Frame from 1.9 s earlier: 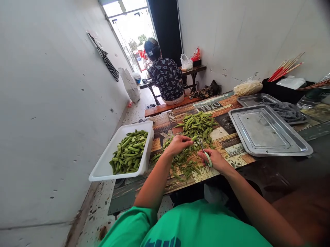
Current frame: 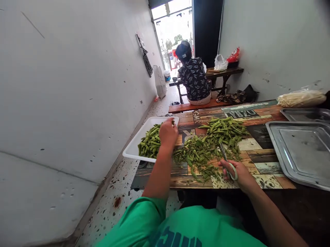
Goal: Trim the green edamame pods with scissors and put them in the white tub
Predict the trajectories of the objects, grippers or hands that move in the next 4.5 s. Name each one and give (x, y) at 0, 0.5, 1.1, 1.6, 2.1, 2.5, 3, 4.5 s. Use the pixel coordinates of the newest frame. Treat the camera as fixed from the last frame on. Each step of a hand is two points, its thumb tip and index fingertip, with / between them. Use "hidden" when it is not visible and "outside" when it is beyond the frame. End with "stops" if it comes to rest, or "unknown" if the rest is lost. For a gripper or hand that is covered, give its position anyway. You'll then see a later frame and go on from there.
scissors with pale green handles: (227, 163) (231, 165) (226, 162) (226, 161) (225, 161) (229, 161) (234, 165) (229, 162)
green edamame pod: hidden (205, 136) (218, 150) (215, 145) (217, 148) (177, 125) hidden hidden
green edamame pod: hidden hidden hidden hidden hidden hidden (207, 126) (220, 149)
left hand: (180, 126)/(177, 120) (206, 141)/(206, 139) (220, 153)/(218, 151) (218, 142)/(209, 144) (220, 145)/(211, 147) (179, 128)/(178, 125) (206, 130)/(208, 125) (220, 154)/(217, 152)
right hand: (220, 160)/(220, 166) (223, 163)/(224, 170) (218, 159)/(223, 167) (218, 159)/(220, 165) (218, 158)/(221, 167) (222, 158)/(221, 164) (227, 162)/(227, 168) (219, 161)/(223, 167)

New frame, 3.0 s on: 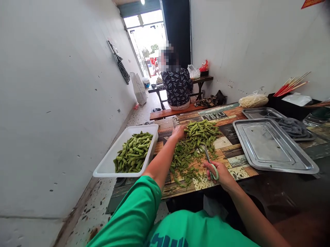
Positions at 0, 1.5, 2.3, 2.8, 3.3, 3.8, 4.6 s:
scissors with pale green handles: (210, 163) (206, 162) (204, 160) (205, 159) (206, 162) stops
green edamame pod: (185, 130) (196, 151) (191, 146) (134, 131) hidden hidden hidden
green edamame pod: hidden hidden hidden hidden (181, 146) (194, 152) (195, 146)
left hand: (184, 134)/(186, 129) (197, 156)/(195, 154) (197, 147)/(190, 147) (144, 134)/(140, 128) (184, 149)/(180, 149) (193, 154)/(194, 153) (195, 144)/(189, 146)
right hand: (203, 162)/(205, 168) (197, 162)/(201, 167) (197, 159)/(200, 165) (198, 158)/(200, 164) (198, 161)/(201, 167) (196, 163)/(200, 169) (199, 160)/(198, 165)

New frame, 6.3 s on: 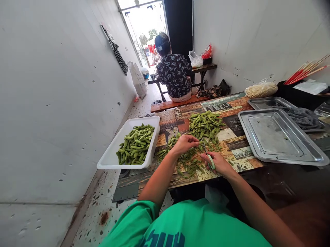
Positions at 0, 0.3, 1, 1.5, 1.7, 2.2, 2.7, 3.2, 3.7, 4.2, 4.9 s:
scissors with pale green handles: (208, 154) (207, 155) (209, 154) (208, 155) (210, 154) (213, 154) (215, 155) (213, 154) (212, 153) stops
green edamame pod: (200, 143) (200, 144) (200, 141) (200, 143) (165, 127) hidden hidden hidden hidden hidden hidden
bunch of green edamame pods: hidden hidden hidden hidden hidden (198, 122) (198, 124) (185, 128) (180, 129) stops
green edamame pod: hidden hidden hidden hidden hidden hidden hidden hidden hidden (197, 126) (201, 137)
left hand: (199, 143)/(199, 143) (201, 146)/(201, 146) (202, 140)/(198, 140) (200, 144)/(197, 144) (166, 130)/(165, 129) (180, 125)/(178, 122) (206, 131)/(203, 124) (194, 130)/(196, 129) (193, 134)/(193, 133) (197, 132)/(192, 133) (204, 139)/(201, 136)
right hand: (200, 154)/(204, 159) (200, 156)/(203, 161) (202, 153)/(203, 157) (200, 156)/(204, 162) (202, 155)/(205, 159) (206, 152)/(207, 157) (207, 153)/(208, 158) (205, 152)/(209, 159) (205, 153)/(208, 157) (204, 150)/(209, 158) (203, 151)/(206, 154)

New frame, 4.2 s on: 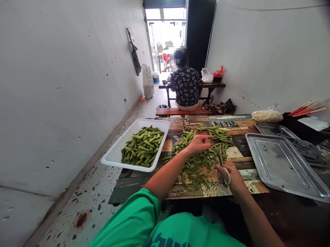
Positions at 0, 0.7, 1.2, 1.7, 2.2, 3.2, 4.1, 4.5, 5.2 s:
green edamame pod: (210, 139) (211, 150) (214, 155) (213, 158) (210, 151) (213, 153) hidden hidden hidden
green edamame pod: hidden hidden hidden hidden hidden hidden (210, 144) (214, 149) (218, 156)
left hand: (209, 145)/(204, 145) (214, 153)/(210, 150) (215, 157)/(212, 158) (215, 161)/(212, 161) (214, 153)/(212, 153) (216, 155)/(211, 153) (209, 145)/(210, 142) (214, 149)/(212, 152) (220, 157)/(212, 160)
right hand: (215, 165)/(218, 173) (213, 166)/(214, 169) (213, 167)/(213, 169) (213, 166)/(213, 169) (215, 164)/(216, 171) (214, 164)/(215, 173) (217, 166)/(217, 170) (215, 165)/(214, 167) (216, 167)/(218, 173)

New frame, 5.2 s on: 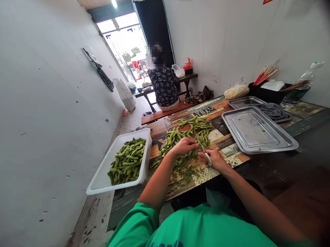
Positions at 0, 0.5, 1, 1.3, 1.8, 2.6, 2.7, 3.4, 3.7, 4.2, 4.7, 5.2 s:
scissors with pale green handles: (205, 153) (205, 152) (204, 153) (203, 154) (204, 153) (203, 153) (203, 154) (203, 155) (202, 155) (196, 158) (199, 157) (200, 157)
green edamame pod: (197, 144) (190, 138) (194, 141) (171, 133) hidden hidden hidden hidden hidden hidden hidden hidden
green edamame pod: hidden hidden hidden hidden hidden (193, 144) (193, 145) (190, 141) (191, 142) (182, 145) hidden hidden
left hand: (199, 145)/(194, 149) (195, 136)/(190, 139) (196, 139)/(191, 141) (172, 134)/(171, 136) (168, 137)/(165, 137) (192, 146)/(191, 146) (193, 146)/(192, 147) (193, 138)/(188, 142) (194, 138)/(189, 142) (183, 141)/(180, 144) (162, 140)/(161, 138) (179, 142)/(180, 143)
right hand: (198, 155)/(203, 160) (197, 152)/(201, 157) (198, 150)/(199, 157) (197, 153)/(199, 159) (198, 153)/(200, 159) (195, 154)/(199, 159) (195, 155)/(199, 159) (196, 155)/(199, 160) (195, 154)/(200, 161) (189, 159)/(193, 165) (192, 157)/(196, 162) (192, 158)/(196, 162)

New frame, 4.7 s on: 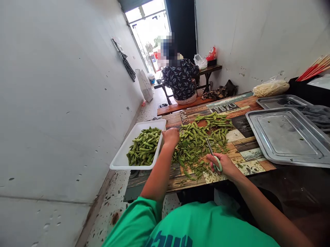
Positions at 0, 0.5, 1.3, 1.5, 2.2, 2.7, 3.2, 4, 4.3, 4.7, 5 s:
scissors with pale green handles: (213, 156) (214, 156) (215, 158) (218, 155) (218, 154) (222, 153) (220, 153) (219, 154) (218, 152) (220, 151) (215, 153)
green edamame pod: hidden (195, 137) (206, 148) (206, 142) (207, 142) hidden hidden hidden hidden hidden hidden
green edamame pod: hidden hidden hidden hidden hidden (203, 131) (208, 138) (205, 137) (209, 140) (162, 127) hidden
left hand: (176, 133)/(176, 131) (194, 138)/(194, 138) (205, 151)/(203, 150) (207, 142)/(203, 140) (206, 143)/(202, 139) (204, 137)/(204, 135) (210, 137)/(207, 143) (211, 137)/(205, 140) (212, 138)/(208, 144) (167, 128)/(165, 126) (178, 132)/(178, 127)
right hand: (206, 155)/(209, 160) (206, 156)/(209, 161) (208, 158)/(216, 166) (210, 155)/(213, 160) (211, 152)/(213, 159) (215, 152)/(215, 158) (212, 151)/(215, 157) (212, 151)/(213, 158) (212, 149)/(212, 157) (213, 149)/(213, 155) (208, 152)/(209, 157)

